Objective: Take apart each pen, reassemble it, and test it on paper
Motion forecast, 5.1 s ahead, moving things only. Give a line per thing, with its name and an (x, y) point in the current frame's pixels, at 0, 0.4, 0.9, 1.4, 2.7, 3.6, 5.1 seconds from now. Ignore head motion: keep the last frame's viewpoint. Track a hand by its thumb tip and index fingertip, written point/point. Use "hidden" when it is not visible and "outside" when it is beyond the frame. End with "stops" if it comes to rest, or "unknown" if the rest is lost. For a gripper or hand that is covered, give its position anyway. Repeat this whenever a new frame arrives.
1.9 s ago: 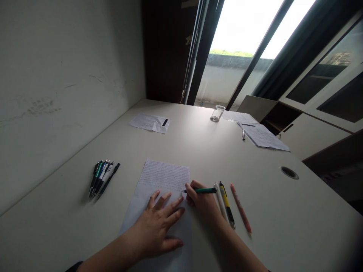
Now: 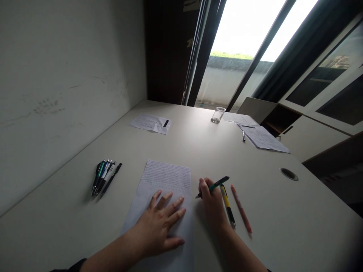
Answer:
green pen: (213, 187) (208, 182) (207, 184) (209, 184) hidden (231, 197) (231, 204)
black pen barrel: (110, 181) (110, 181) (110, 181) (110, 181) (110, 181) (110, 181) (117, 174)
right hand: (201, 180)/(203, 192) (201, 180)/(212, 169) stops

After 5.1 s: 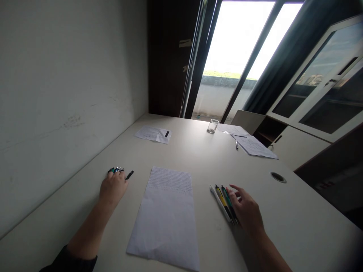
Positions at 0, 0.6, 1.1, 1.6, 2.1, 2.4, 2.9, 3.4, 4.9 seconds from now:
black pen barrel: (126, 179) (138, 179) (145, 183) (147, 183) (154, 185) (160, 191) (166, 195) (170, 198) (171, 201)
left hand: (125, 180)/(124, 180) (138, 174)/(135, 161) (144, 176)/(142, 165) (145, 176)/(142, 165) (152, 181)/(147, 166) (158, 187)/(151, 173) (165, 196)/(159, 185) (166, 198)/(164, 192) (167, 199)/(164, 198)
right hand: (230, 191)/(230, 187) (228, 191)/(228, 187) (227, 192)/(227, 187) (228, 193)/(227, 187) (213, 196)/(210, 189) (182, 212)/(177, 209) (183, 210)/(181, 217) (188, 211)/(184, 213) (191, 212)/(187, 208)

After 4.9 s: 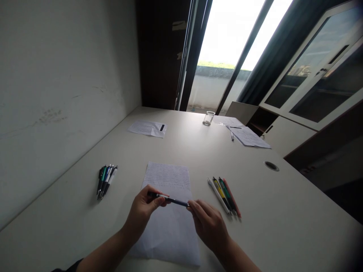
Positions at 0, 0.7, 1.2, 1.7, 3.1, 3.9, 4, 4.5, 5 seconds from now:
black pen barrel: (170, 199) (169, 197) (168, 197) (167, 197) (152, 186) (151, 179) (151, 180) (151, 183) (151, 183)
silver cone pen tip: hidden hidden hidden hidden (176, 189) (158, 189) (158, 189) (155, 191) (154, 192)
left hand: (164, 198)/(161, 197) (164, 194)/(162, 194) (164, 195)/(162, 194) (163, 195)/(161, 194) (149, 187)/(147, 185) (148, 188)/(155, 186) (148, 188)/(154, 186) (152, 193)/(154, 191) (152, 194)/(153, 193)
right hand: (191, 208)/(186, 205) (187, 206)/(186, 199) (189, 204)/(185, 206) (187, 205)/(186, 201) (177, 193)/(178, 190) (160, 192)/(161, 191) (160, 192)/(160, 191) (157, 195)/(156, 194) (157, 195)/(156, 195)

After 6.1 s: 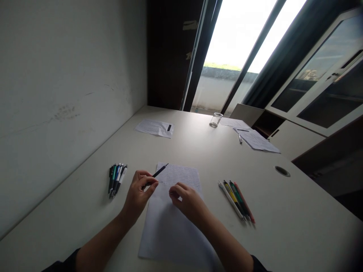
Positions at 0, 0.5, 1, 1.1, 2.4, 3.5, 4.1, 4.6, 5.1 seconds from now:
black pen barrel: (155, 175) (154, 175) (156, 177) (158, 177) (157, 177) (165, 186) (164, 186) (156, 179) (164, 186)
silver cone pen tip: (171, 196) (163, 195) stops
small pen spring: (161, 182) (160, 181) (162, 183) (163, 185) (171, 196) (168, 199) stops
pen ink refill: hidden hidden hidden hidden hidden (182, 180) (187, 180) (196, 203) (173, 213)
left hand: (157, 183)/(157, 183) (155, 181)/(156, 182) (158, 184)/(158, 184) (159, 185)/(160, 185) (155, 183)/(159, 182) (162, 190)/(165, 187) (161, 189)/(165, 182) (156, 182)/(156, 177) (161, 189)/(161, 181)
right hand: (173, 195)/(170, 197) (165, 197)/(162, 197) (168, 189)/(166, 187) (167, 189)/(166, 187) (174, 198)/(174, 202) (185, 182)/(183, 182) (193, 179)/(190, 180) (196, 204)/(191, 203) (184, 218)/(180, 213)

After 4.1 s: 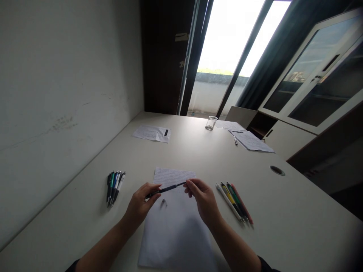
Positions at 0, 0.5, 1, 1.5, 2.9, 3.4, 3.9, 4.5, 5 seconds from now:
black pen barrel: (162, 191) (154, 184) (161, 191) (172, 203) (187, 195) (173, 205) (173, 206) (177, 205) (190, 202)
pen ink refill: (181, 184) (189, 205) (168, 214) stops
left hand: (159, 194)/(162, 187) (154, 188)/(154, 183) (159, 195)/(159, 186) (168, 211)/(169, 194) (161, 198)/(165, 194) (164, 206)/(163, 208) (165, 208)/(166, 204) (164, 202)/(164, 207) (156, 192)/(158, 188)
right hand: (189, 182)/(187, 183) (193, 207)/(188, 207) (182, 223)/(178, 218) (183, 208)/(180, 207) (185, 203)/(184, 205) (182, 211)/(180, 209) (184, 211)/(180, 207) (186, 210)/(181, 204) (199, 213)/(195, 211)

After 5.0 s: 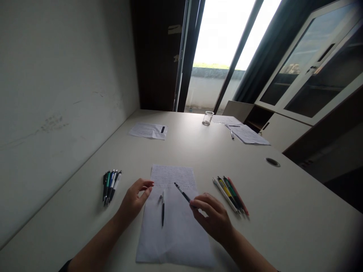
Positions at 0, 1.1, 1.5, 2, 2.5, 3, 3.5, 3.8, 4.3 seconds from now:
black pen barrel: (186, 197) (179, 204) (179, 204) (179, 204) (179, 204) (179, 204) (177, 202) (176, 200) (168, 203)
left hand: (151, 189)/(154, 185) (152, 197)/(158, 190) (153, 197)/(159, 190) (152, 197)/(158, 190) (153, 197)/(159, 189) (153, 197)/(159, 189) (153, 197)/(159, 189) (153, 197)/(159, 189) (156, 202)/(162, 185)
right hand: (195, 207)/(191, 205) (198, 213)/(188, 211) (204, 207)/(198, 206) (205, 207)/(198, 208) (200, 211)/(194, 212) (185, 227)/(179, 222) (177, 224)/(172, 208) (182, 219)/(173, 205) (181, 217)/(175, 206)

